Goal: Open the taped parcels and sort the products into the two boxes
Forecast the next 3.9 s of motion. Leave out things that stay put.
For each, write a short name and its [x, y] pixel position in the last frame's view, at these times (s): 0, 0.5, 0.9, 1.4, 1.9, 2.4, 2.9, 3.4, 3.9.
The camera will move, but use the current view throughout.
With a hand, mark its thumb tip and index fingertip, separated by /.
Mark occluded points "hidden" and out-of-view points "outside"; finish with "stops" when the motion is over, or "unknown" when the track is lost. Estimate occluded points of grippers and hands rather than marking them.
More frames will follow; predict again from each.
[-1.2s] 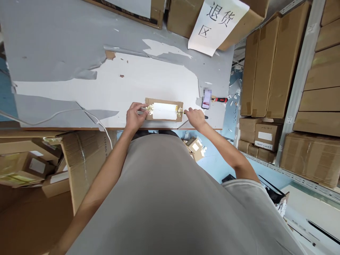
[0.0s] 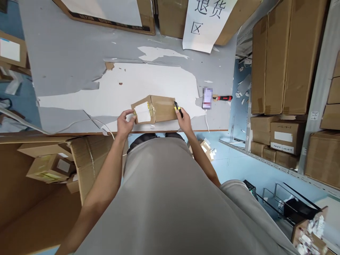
small cardboard parcel with white label and packing paper: [154, 110] [160, 113] [162, 114] [164, 114] [163, 114] [162, 115] [155, 112] stops
yellow and black utility knife: [179, 109] [157, 115] [126, 120] [99, 122] [135, 123] [161, 123] [178, 115] [181, 114] [183, 115]
left hand: [137, 115]/[133, 112] [139, 104]/[142, 101] [150, 108]/[148, 104] [149, 108]/[150, 104] [148, 106]/[149, 103] [157, 109]/[160, 104] [171, 115]/[174, 112] stops
right hand: [177, 109]/[173, 109] [173, 115]/[171, 111] [160, 118]/[161, 114] [146, 120]/[149, 121] unknown

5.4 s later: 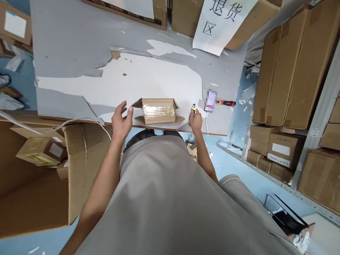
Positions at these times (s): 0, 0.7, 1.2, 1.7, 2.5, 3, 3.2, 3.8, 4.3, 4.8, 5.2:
small cardboard parcel with white label and packing paper: [158, 112] [161, 105] [164, 110] [159, 103] [159, 102] [160, 101] [160, 101] [159, 104] [159, 104] [160, 105] [152, 108]
green and pink product box: hidden hidden hidden hidden [160, 102] [157, 100] [158, 101] [162, 103] [156, 102] [170, 102] [161, 79]
left hand: [132, 107]/[128, 100] [132, 103]/[141, 111] [136, 96]/[144, 104] [140, 96]/[139, 97] [147, 114]/[138, 108] [156, 116]/[163, 111] [159, 116]/[163, 108] [153, 112]/[157, 104] [172, 108]/[176, 102] [167, 107]/[173, 95] [162, 69]/[144, 33]
right hand: [192, 112]/[195, 110] [173, 105]/[177, 102] [181, 110]/[182, 109] unknown

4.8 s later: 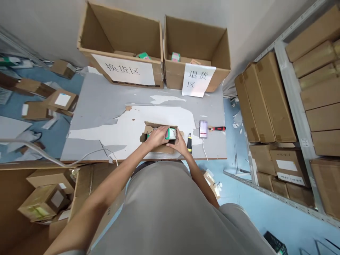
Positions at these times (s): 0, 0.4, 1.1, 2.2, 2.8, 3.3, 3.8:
small cardboard parcel with white label and packing paper: [161, 138] [154, 141] [161, 137] stops
green and pink product box: [169, 134] [161, 119] [140, 124] [133, 118] [126, 119] [132, 120] [138, 126]
left hand: [167, 139]/[171, 128] [160, 114]/[149, 97] [119, 91]/[133, 101] [110, 97]/[115, 94] [76, 82]/[105, 87] [98, 91]/[116, 89] [129, 106]/[129, 104]
right hand: [164, 144]/[176, 125] [156, 141]/[172, 122] [141, 144]/[145, 133] [127, 139]/[131, 122] [120, 135]/[127, 126] [134, 131]/[128, 133] [125, 144]/[140, 128]

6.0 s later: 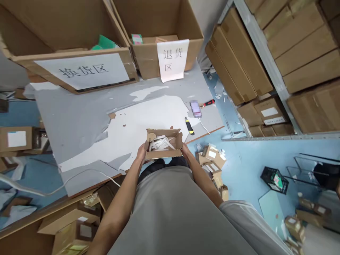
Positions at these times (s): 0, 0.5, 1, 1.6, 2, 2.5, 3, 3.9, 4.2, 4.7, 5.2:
small cardboard parcel with white label and packing paper: [164, 143] [180, 151] [225, 180] [225, 187] hidden hidden hidden hidden hidden hidden hidden
right hand: [177, 140]/[175, 142] [194, 152]/[192, 152] unknown

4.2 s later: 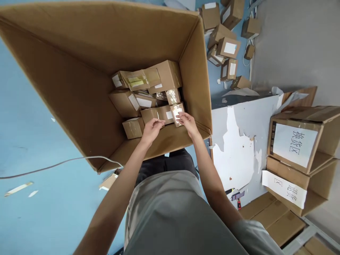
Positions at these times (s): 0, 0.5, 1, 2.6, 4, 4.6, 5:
large parcel with white label and yellow tape: [164, 76] [164, 76] [165, 78] [246, 149] [247, 155] stops
left hand: [164, 122]/[161, 123] [168, 86]/[164, 82] [167, 65]/[162, 63] [261, 178]/[261, 173] unknown
right hand: [178, 114]/[177, 113] [172, 96]/[172, 97] [171, 90]/[170, 89] [268, 169]/[260, 164] [160, 121]/[162, 117] [153, 112]/[153, 107] [150, 109]/[154, 104]

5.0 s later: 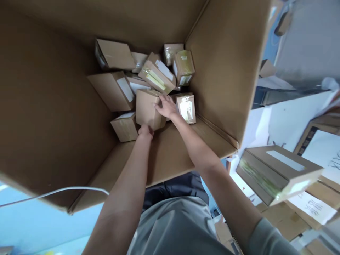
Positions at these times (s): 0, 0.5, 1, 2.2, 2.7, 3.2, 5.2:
medium plain brown taped parcel: [150, 108] [219, 109] outside [258, 192] stops
small parcel covered in shiny tape: [186, 108] [186, 108] [186, 108] [186, 108] [187, 108] [187, 108] [234, 175]
left hand: [148, 119]/[148, 122] [166, 139]/[164, 136] outside/[315, 254] [225, 172]/[221, 166] [184, 123]/[182, 123] [177, 119]/[175, 120] [281, 175]/[266, 159]
right hand: [150, 104]/[156, 95] [254, 186]/[265, 129] outside [276, 188]/[274, 167] [182, 121]/[199, 102] [172, 108]/[190, 94] [258, 199]/[248, 191]

